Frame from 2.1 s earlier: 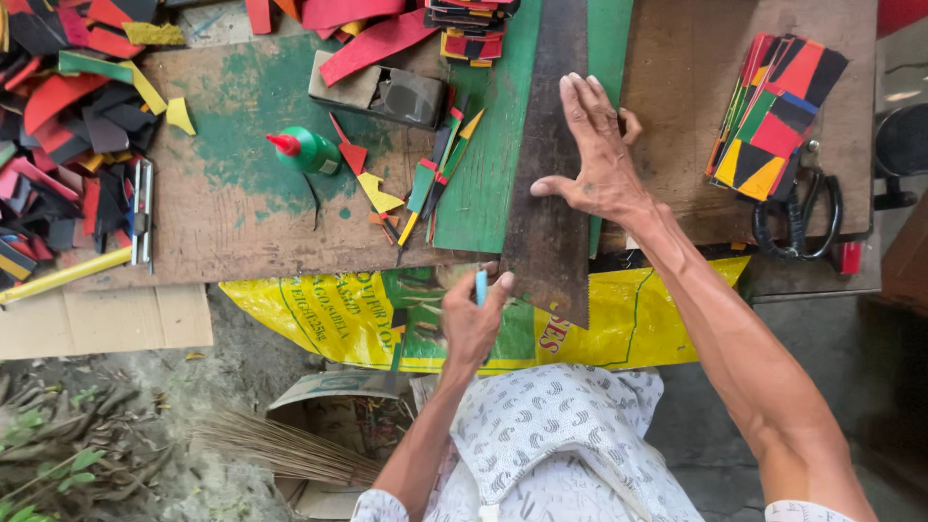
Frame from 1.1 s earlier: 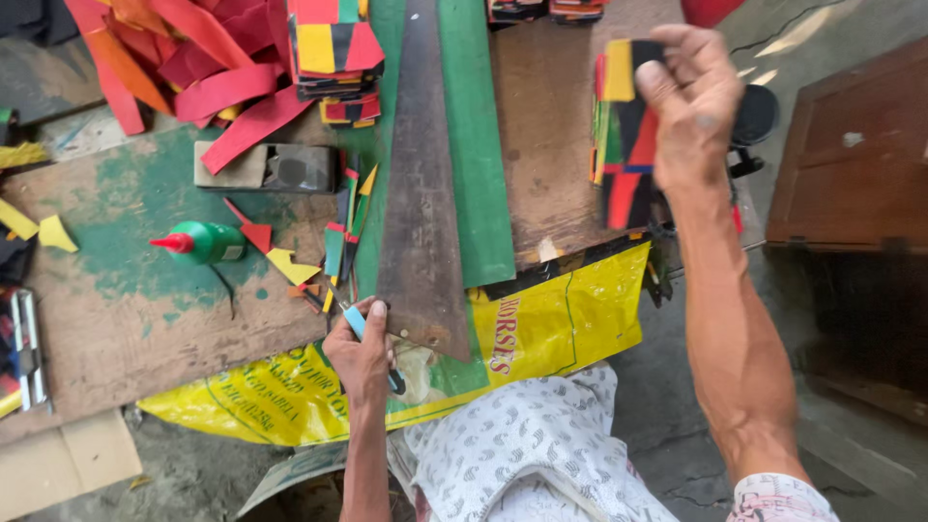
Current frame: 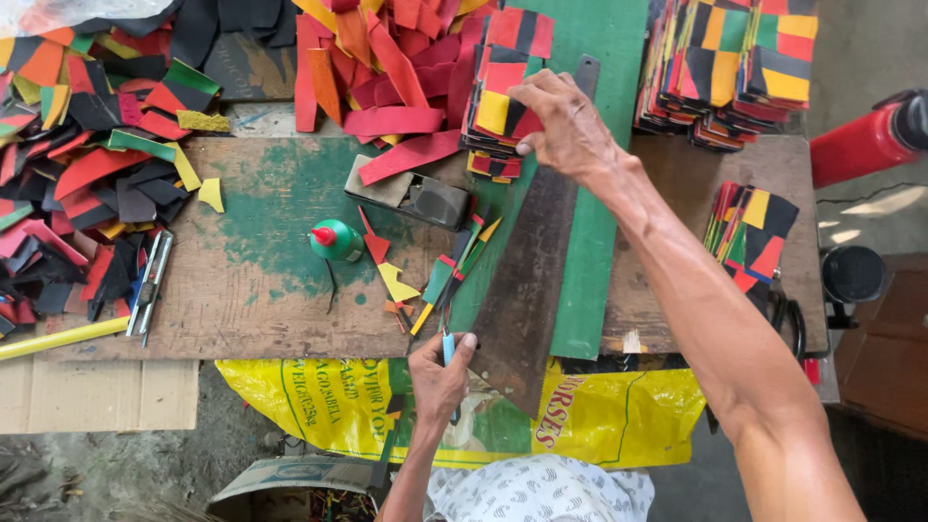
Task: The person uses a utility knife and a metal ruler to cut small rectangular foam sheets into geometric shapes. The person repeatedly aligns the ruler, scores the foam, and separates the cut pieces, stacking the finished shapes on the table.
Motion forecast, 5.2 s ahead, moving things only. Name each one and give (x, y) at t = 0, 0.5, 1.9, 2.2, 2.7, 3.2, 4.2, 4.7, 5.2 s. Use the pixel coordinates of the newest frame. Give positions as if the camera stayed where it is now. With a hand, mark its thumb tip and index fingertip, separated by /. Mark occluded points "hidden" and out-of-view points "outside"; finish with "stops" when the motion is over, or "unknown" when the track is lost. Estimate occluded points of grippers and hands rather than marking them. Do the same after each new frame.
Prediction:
blue utility knife: (448, 348) (450, 349) (413, 352) (420, 364) (415, 349) (388, 329) (385, 324) (470, 380) (475, 365)
dark metal saw blade: (532, 254) (536, 258) (519, 242) (516, 244) (510, 253) (482, 256) (480, 254) (537, 281) (538, 274)
red, black and yellow checkered foam sheet: (508, 75) (534, 50) (599, 269) (593, 286) (593, 284) (585, 282) (533, 253) (512, 237) (512, 237)
left hand: (469, 337)/(470, 342) (471, 338)/(474, 346) (441, 332)/(432, 334) (453, 348)/(434, 344) (445, 346)/(441, 333) (401, 323)/(418, 312) (397, 313)/(411, 310) (494, 371)/(498, 365) (498, 350)/(501, 357)
right hand: (521, 150)/(510, 90) (568, 47)/(553, 42) (638, 244)/(628, 226) (600, 247)/(608, 217) (578, 312)/(622, 259) (595, 274)/(599, 261) (531, 321)/(543, 260) (536, 246)/(550, 209) (528, 246)/(534, 216)

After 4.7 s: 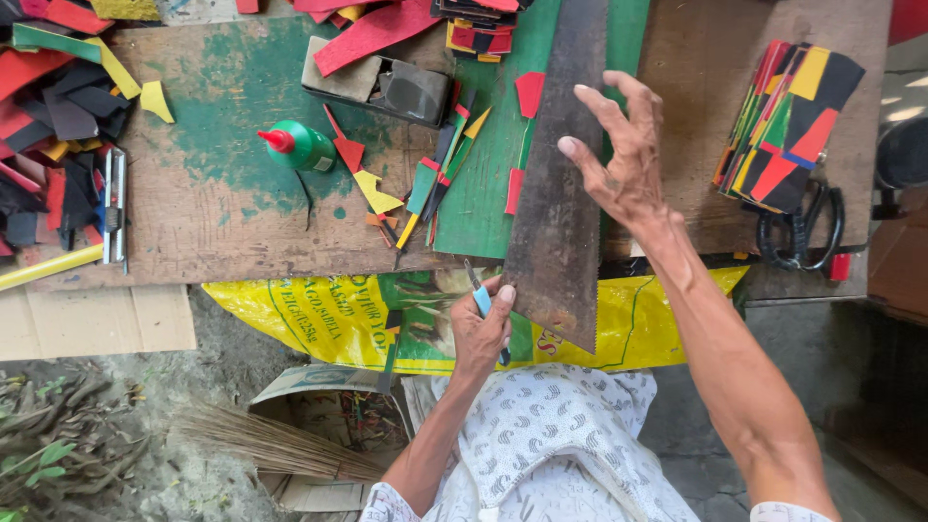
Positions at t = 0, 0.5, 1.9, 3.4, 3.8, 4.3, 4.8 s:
blue utility knife: (483, 300) (489, 284) (490, 285) (444, 285) (383, 128) (372, 110) (408, 134)
dark metal saw blade: (563, 188) (563, 181) (569, 182) (567, 159) (553, 144) stops
left hand: (509, 291)/(515, 283) (514, 268)/(519, 274) (518, 269)/(521, 278) (472, 272)/(460, 277) (390, 129)/(382, 115) (392, 130)/(391, 135) (390, 128)/(391, 138)
right hand: (562, 144)/(582, 92) (552, 143)/(562, 103) (557, 141)/(560, 101) (537, 200)/(560, 87) (526, 197)/(547, 81) stops

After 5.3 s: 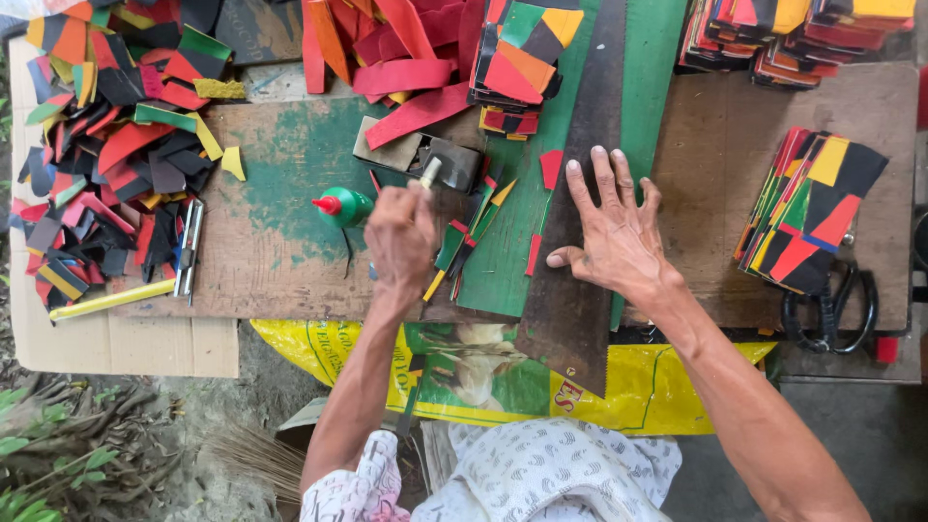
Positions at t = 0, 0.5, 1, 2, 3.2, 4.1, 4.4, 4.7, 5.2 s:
blue utility knife: (422, 186) (439, 196) (442, 239) (441, 218) (554, 178) (557, 186) (556, 192) (553, 207) (545, 238)
left hand: (432, 198)/(433, 210) (431, 194)/(429, 193) (440, 205)/(450, 214) (441, 196)/(442, 214) (555, 183)/(559, 179) (560, 195)/(557, 199) (559, 198)/(558, 203) (556, 217)/(553, 221) (547, 248)/(547, 254)

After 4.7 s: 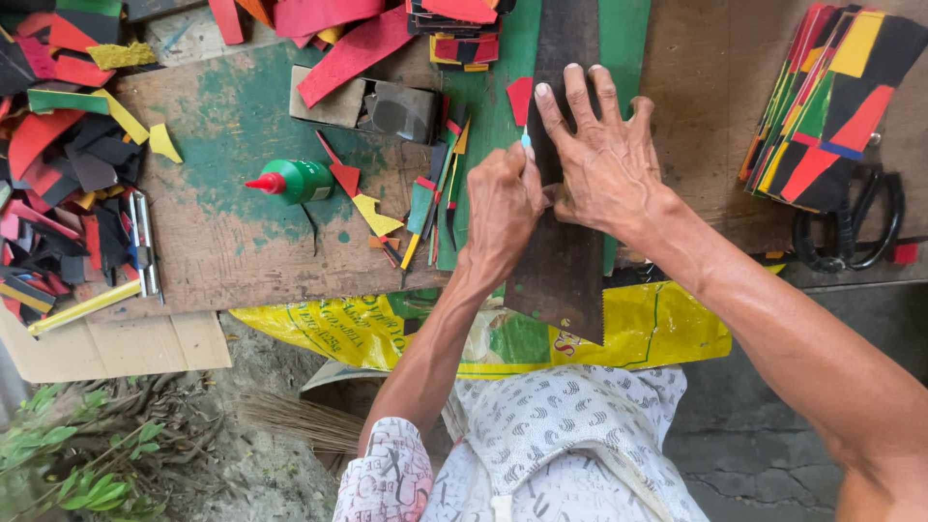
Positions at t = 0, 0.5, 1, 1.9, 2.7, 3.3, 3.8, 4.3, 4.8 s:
blue utility knife: (526, 144) (521, 184) (515, 256) (525, 106) (527, 124) (519, 179) (514, 255) (494, 242) (526, 108)
left hand: (531, 156)/(529, 162) (524, 197)/(525, 203) (518, 272)/(516, 261) (527, 112)/(525, 118) (530, 141)/(532, 142) (523, 198)/(525, 201) (515, 270)/(515, 255) (497, 256)/(499, 241) (526, 112)/(525, 105)
right hand: (560, 197)/(544, 86) (554, 210)/(545, 88) (541, 213)/(548, 87) (540, 209)/(542, 86) (552, 199)/(543, 88) (549, 205)/(545, 82) (538, 209)/(546, 83) stops

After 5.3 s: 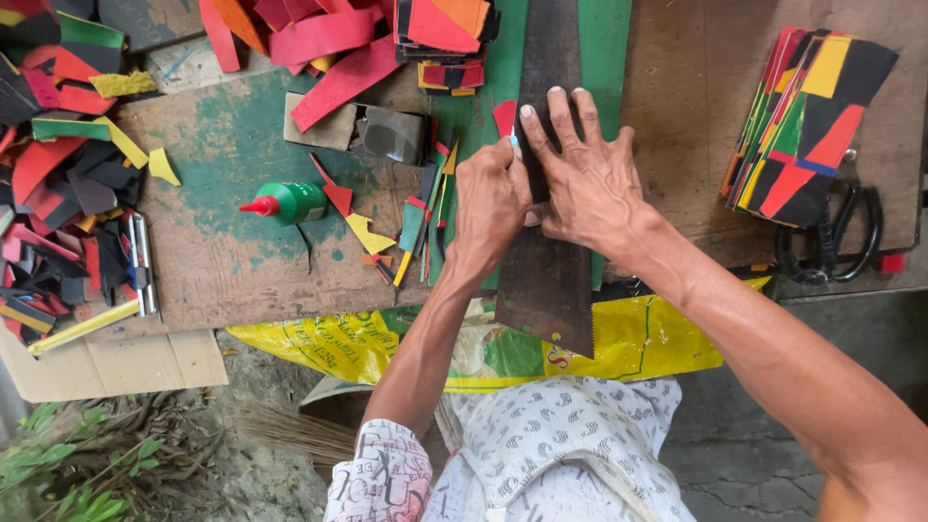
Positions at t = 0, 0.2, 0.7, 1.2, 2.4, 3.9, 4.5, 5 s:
blue utility knife: (513, 141) (513, 153) (508, 202) (506, 265) (513, 130) (467, 260) (503, 202) (509, 181)
left hand: (517, 156)/(517, 160) (514, 171)/(513, 178) (511, 217)/(511, 217) (507, 276)/(508, 257) (515, 136)/(513, 140) (477, 273)/(469, 252) (514, 204)/(512, 188) (514, 184)/(520, 173)

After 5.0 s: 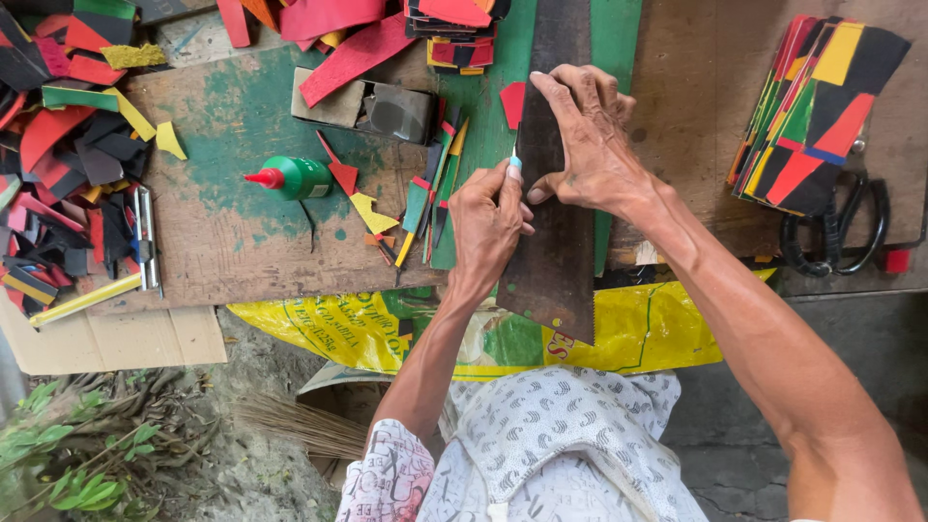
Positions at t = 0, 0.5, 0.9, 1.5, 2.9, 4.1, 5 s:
blue utility knife: (515, 165) (514, 161) (505, 153) (520, 122) (499, 261) (417, 327) (396, 319)
dark metal saw blade: (552, 167) (552, 167) (552, 167) (552, 167) (552, 167) (463, 175) (550, 185)
red, black and yellow checkered foam sheet: hidden hidden hidden hidden hidden (553, 176) (886, 125)
left hand: (520, 168)/(526, 159) (518, 164)/(524, 176) (511, 153)/(516, 158) (523, 125)/(527, 129) (501, 274)/(499, 262) (416, 296)/(431, 292) (383, 265)/(391, 239)
right hand: (532, 212)/(537, 80) (534, 210)/(534, 85) (532, 209)/(541, 78) (535, 205)/(545, 78) (533, 193)/(524, 100) (560, 163)/(588, 91) (806, 135)/outside

